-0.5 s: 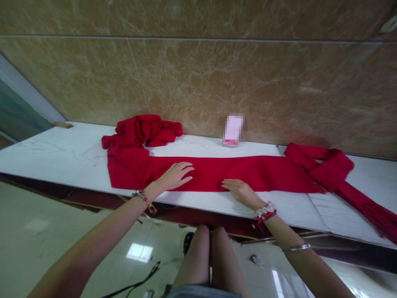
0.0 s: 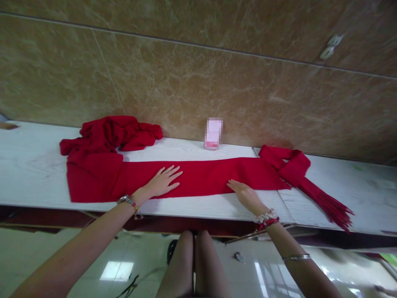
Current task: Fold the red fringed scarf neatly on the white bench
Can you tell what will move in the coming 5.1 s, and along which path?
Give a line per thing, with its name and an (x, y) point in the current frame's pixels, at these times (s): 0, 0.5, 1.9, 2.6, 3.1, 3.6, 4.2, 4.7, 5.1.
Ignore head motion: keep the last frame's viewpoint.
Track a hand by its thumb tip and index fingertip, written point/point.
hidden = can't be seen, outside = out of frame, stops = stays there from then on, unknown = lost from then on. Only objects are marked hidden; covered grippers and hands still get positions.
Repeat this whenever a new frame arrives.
left hand: (178, 184)/(182, 173) (199, 179)/(202, 169) (195, 181)/(200, 171) (215, 172)/(217, 164) (226, 171)/(225, 165) (227, 171)/(225, 163) (225, 169)/(222, 162) unknown
right hand: (239, 190)/(226, 185) (227, 189)/(223, 179) (227, 184)/(225, 174) (240, 177)/(236, 167) (252, 169)/(250, 161) unknown

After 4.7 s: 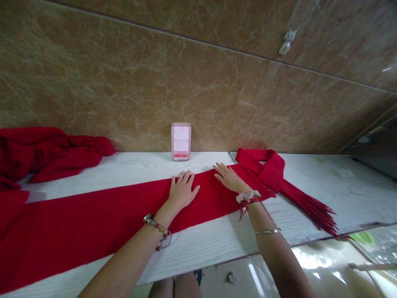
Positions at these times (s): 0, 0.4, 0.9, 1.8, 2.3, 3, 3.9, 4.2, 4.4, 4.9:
long red fringed scarf: (148, 205) (148, 204) (149, 204) (150, 205) (150, 203) (150, 210) (153, 209) (156, 207) (162, 208) (155, 203)
right hand: (216, 174)/(213, 166) (220, 173)/(218, 165) (220, 175)/(216, 168) (237, 176)/(235, 168) (236, 170)/(234, 164) (208, 196)/(203, 186) (180, 200)/(178, 185) (223, 176)/(220, 168) (212, 180)/(208, 170) (238, 174)/(236, 165)

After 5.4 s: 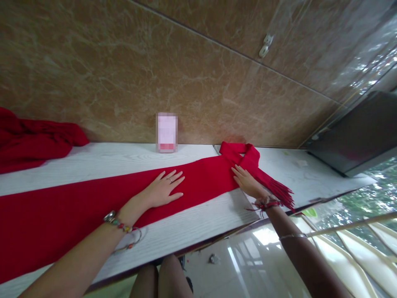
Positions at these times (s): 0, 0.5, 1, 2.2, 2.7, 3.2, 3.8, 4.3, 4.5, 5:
left hand: (181, 195)/(184, 179) (190, 213)/(192, 198) (189, 206)/(194, 198) (182, 206)/(195, 207) (187, 216)/(197, 208) (189, 217)/(199, 203) (187, 218)/(199, 204) (187, 201)/(193, 189) (182, 208)/(190, 194) (141, 183)/(149, 173)
right hand: (231, 178)/(227, 169) (220, 195)/(212, 192) (220, 194)/(213, 191) (230, 190)/(222, 194) (231, 187)/(226, 178) (211, 184)/(205, 175) (205, 172)/(200, 164) (205, 180)/(200, 171) (199, 188)/(194, 178) (188, 198)/(181, 189)

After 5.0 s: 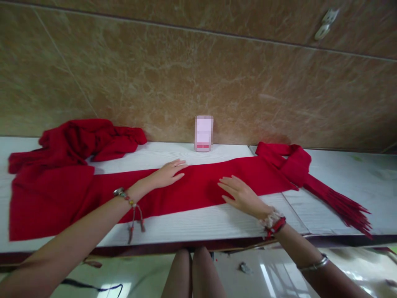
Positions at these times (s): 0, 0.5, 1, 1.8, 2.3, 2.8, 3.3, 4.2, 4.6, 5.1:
long red fringed scarf: (180, 190) (181, 188) (182, 188) (217, 175) (227, 186) (226, 186) (213, 178) (211, 180) (204, 180) (203, 178)
left hand: (184, 175)/(189, 168) (192, 169)/(192, 169) (192, 166)/(194, 166) (251, 131)/(253, 129) (260, 155)/(264, 154) (259, 156)/(260, 151) (235, 194)/(250, 179) (237, 197)/(255, 191) (246, 169)/(242, 159) (244, 171)/(240, 160)
right hand: (223, 194)/(217, 185) (203, 205)/(197, 202) (199, 202)/(195, 202) (287, 172)/(268, 167) (296, 184)/(283, 180) (293, 185)/(278, 178) (283, 187)/(269, 181) (290, 192)/(275, 186) (254, 168)/(248, 160) (256, 163)/(251, 156)

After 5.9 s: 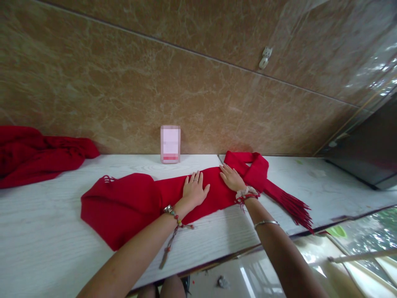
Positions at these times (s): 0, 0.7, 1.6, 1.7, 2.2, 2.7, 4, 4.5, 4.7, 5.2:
long red fringed scarf: (166, 196) (155, 193) (156, 195) (156, 194) (156, 194) (180, 192) stops
left hand: (208, 184)/(202, 173) (188, 187)/(185, 174) (191, 195)/(187, 178) unknown
right hand: (221, 174)/(218, 167) (205, 175)/(206, 168) (218, 185)/(214, 176) (225, 183)/(221, 174) (203, 182)/(201, 173) (215, 181)/(213, 172) (147, 224)/(140, 204) (149, 226)/(143, 209) (150, 223)/(144, 208) (149, 221)/(145, 207)

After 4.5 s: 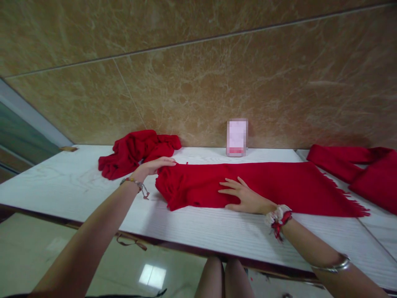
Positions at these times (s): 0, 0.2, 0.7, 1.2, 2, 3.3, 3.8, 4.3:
left hand: (177, 166)/(176, 166) (173, 176)/(176, 169) (179, 163)/(178, 163) (164, 174)/(170, 160) (161, 177)/(163, 165) (154, 178)/(162, 182) (155, 189)/(162, 191) (164, 206)/(176, 197)
right hand: (224, 208)/(217, 193) (225, 206)/(218, 192) (224, 204)/(218, 192) (225, 205)/(217, 192) (224, 203)/(215, 191) (223, 197)/(213, 195) (221, 200)/(215, 200) (219, 205)/(209, 203)

